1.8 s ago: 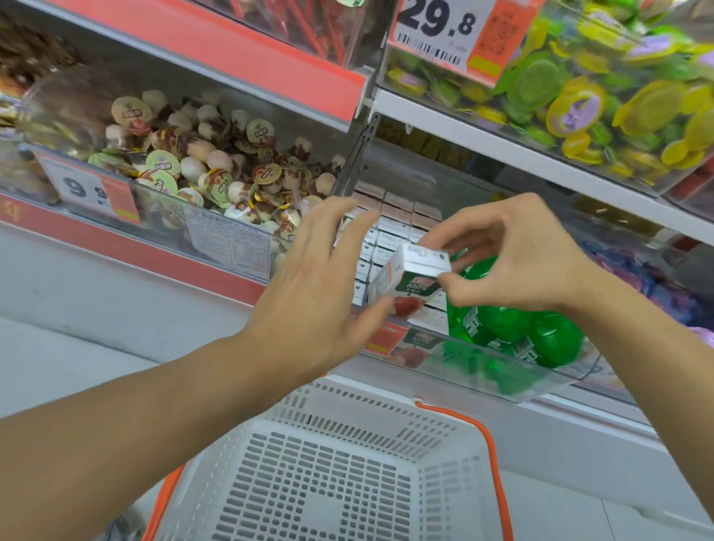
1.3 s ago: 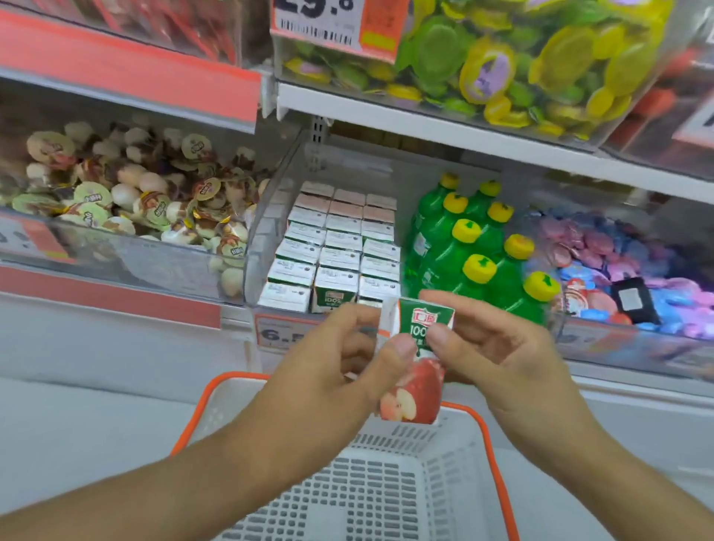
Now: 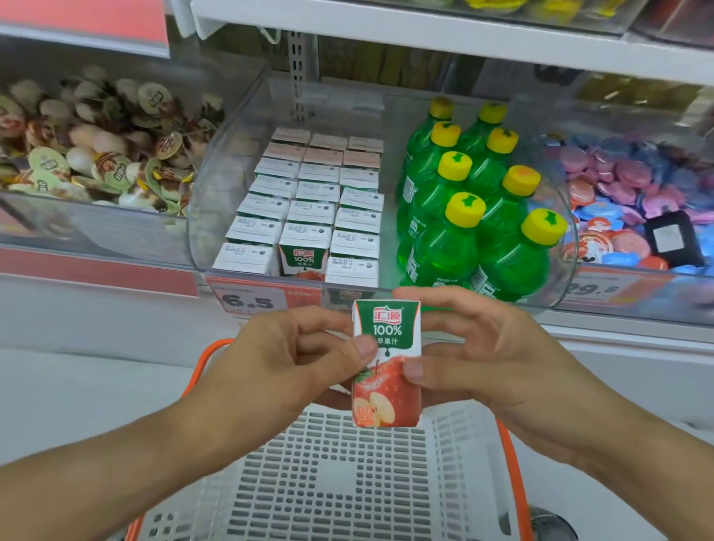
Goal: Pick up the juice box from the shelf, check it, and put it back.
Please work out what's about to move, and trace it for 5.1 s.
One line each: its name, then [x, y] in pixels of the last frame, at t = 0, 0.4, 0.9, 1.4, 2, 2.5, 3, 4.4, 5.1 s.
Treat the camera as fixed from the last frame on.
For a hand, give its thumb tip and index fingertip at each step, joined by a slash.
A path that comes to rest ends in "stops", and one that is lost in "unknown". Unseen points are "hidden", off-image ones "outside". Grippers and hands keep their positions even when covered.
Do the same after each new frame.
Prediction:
small apple juice box: [386, 363] [387, 348] [398, 349] [389, 336] [384, 372] [375, 367] [378, 368] [379, 348] [371, 369]
left hand: [372, 347]/[375, 337] [385, 374]/[384, 323] [390, 381]/[393, 315] [390, 373]/[385, 317] [363, 342]/[371, 312] [361, 334]/[370, 309] [367, 349]/[367, 318] [335, 302]/[368, 287] [349, 318]/[351, 317]
right hand: [398, 386]/[389, 303] [386, 344]/[379, 313] [431, 345]/[390, 318] [410, 350]/[388, 311] [375, 376]/[346, 329] unknown

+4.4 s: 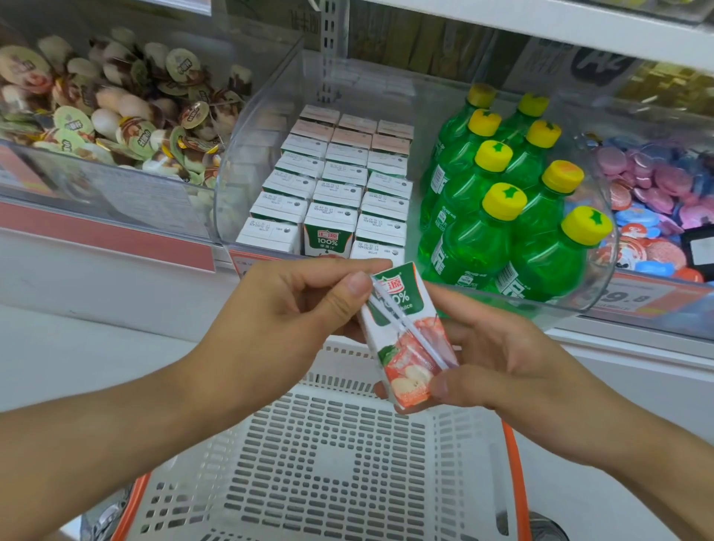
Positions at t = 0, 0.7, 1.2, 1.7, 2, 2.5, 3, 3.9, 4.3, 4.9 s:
small apple juice box: [407, 337] [398, 358] [400, 354] [399, 355] [387, 342] [406, 351] [401, 346] [323, 210] [323, 246] [322, 247]
left hand: [366, 286]/[399, 273] [382, 303]/[378, 303] [380, 281]/[369, 304] [396, 299]/[377, 273] [412, 374]/[417, 299] [416, 388]/[397, 325] [411, 316]/[392, 294] [295, 257]/[241, 149] [298, 257]/[237, 150] [298, 257]/[245, 152]
right hand: [419, 387]/[385, 283] [397, 403]/[399, 309] [421, 383]/[364, 322] [427, 348]/[367, 329] [416, 338]/[381, 360] [429, 369]/[415, 335] [419, 391]/[418, 320] [309, 222]/[335, 177] [317, 249]/[331, 230] [318, 227]/[299, 194]

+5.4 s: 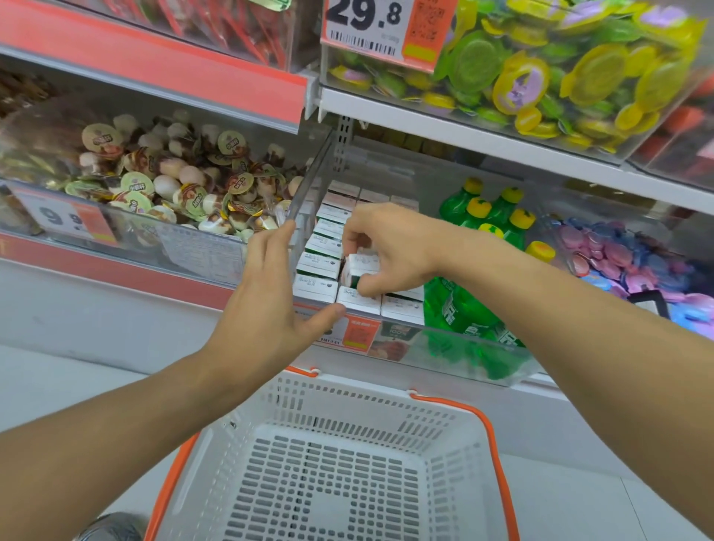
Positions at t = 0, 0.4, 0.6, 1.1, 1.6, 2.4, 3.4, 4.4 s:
small apple juice box: [363, 271] [429, 299] [429, 369] [419, 363] [415, 358] [406, 388] [410, 420] [412, 385]
left hand: [344, 308]/[298, 220] [402, 303]/[378, 223] [436, 375]/[439, 302] [424, 379]/[416, 336] [425, 373]/[412, 327] [403, 408]/[413, 356] [400, 377]/[409, 375] [400, 387]/[422, 350]
right hand: [358, 285]/[352, 255] [449, 257]/[449, 239] [424, 352]/[436, 295] [438, 364]/[422, 346] [445, 373]/[424, 336] [416, 438]/[409, 339] [405, 460]/[382, 356] [418, 378]/[393, 389]

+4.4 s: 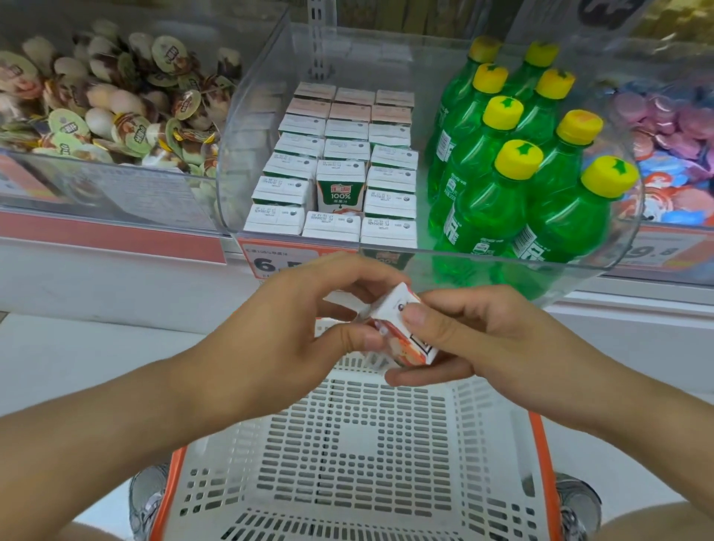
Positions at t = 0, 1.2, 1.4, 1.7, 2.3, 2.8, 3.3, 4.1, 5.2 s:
small apple juice box: [398, 326] [406, 307] [425, 316] [424, 321] [415, 325] [421, 326] [378, 302] [338, 178] [337, 200]
left hand: [382, 330]/[408, 281] [382, 289]/[367, 304] [416, 344]/[401, 328] [408, 394]/[402, 334] [417, 390]/[407, 343] [436, 393]/[438, 283] [365, 297]/[392, 282] [302, 247]/[225, 128] [304, 248]/[224, 139]
right hand: [402, 317]/[376, 332] [415, 297]/[409, 270] [442, 285]/[438, 268] [454, 274]/[431, 265] [433, 347]/[403, 258] [415, 359]/[421, 277] [415, 305]/[409, 245] [335, 194]/[341, 144] [315, 179]/[329, 160]

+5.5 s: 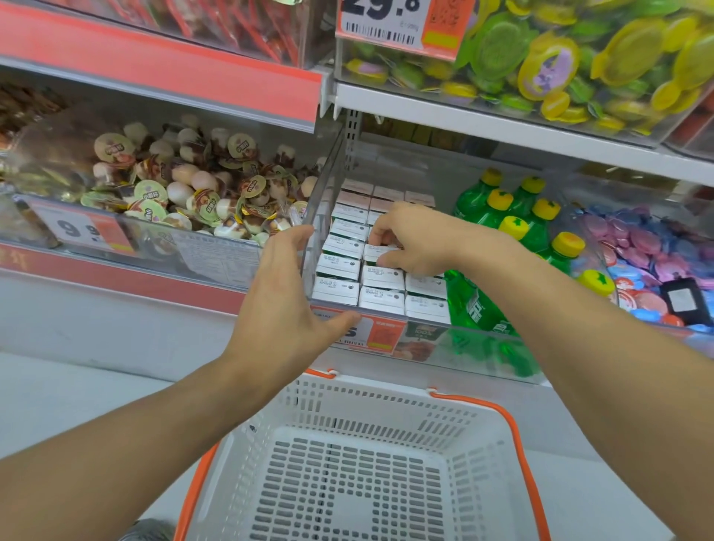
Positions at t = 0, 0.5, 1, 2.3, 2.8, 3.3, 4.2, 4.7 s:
small apple juice box: [380, 255] [396, 229] [443, 359] [459, 351] [471, 379] [449, 370] [429, 366] [441, 369]
left hand: [364, 316]/[314, 226] [387, 297]/[355, 224] [456, 384]/[453, 320] [459, 378]/[454, 320] [462, 377]/[454, 324] [420, 333]/[430, 315] [418, 331]/[427, 309] [425, 344]/[430, 320]
right hand: [376, 260]/[375, 243] [401, 216]/[397, 190] [481, 352]/[455, 319] [467, 375]/[419, 345] [481, 311]/[458, 424] [447, 367]/[416, 368] [421, 432]/[411, 362] [452, 354]/[443, 372]

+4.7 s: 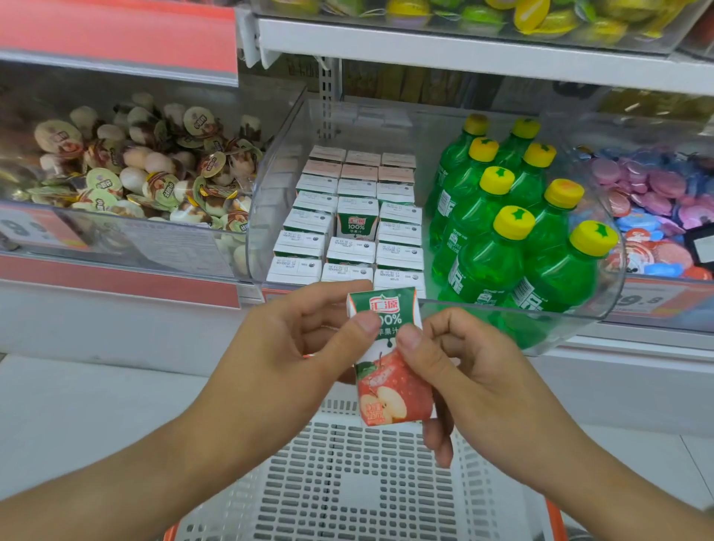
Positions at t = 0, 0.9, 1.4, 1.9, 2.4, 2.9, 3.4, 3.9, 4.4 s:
small apple juice box: [390, 356] [376, 345] [376, 365] [376, 348] [394, 337] [395, 339] [392, 349] [391, 346] [404, 363]
left hand: [373, 327]/[388, 297] [357, 318]/[368, 291] [382, 348]/[376, 320] [359, 324]/[387, 326] [371, 325]/[358, 282] [368, 338]/[391, 304] [403, 378]/[414, 315] [380, 378]/[395, 315] [399, 389]/[413, 325]
right hand: [402, 337]/[408, 356] [411, 393]/[383, 353] [379, 378]/[399, 362] [381, 418]/[393, 352] [396, 403]/[399, 314] [405, 394]/[412, 291] [412, 350]/[408, 312] [425, 368]/[405, 321] [407, 387]/[406, 341]

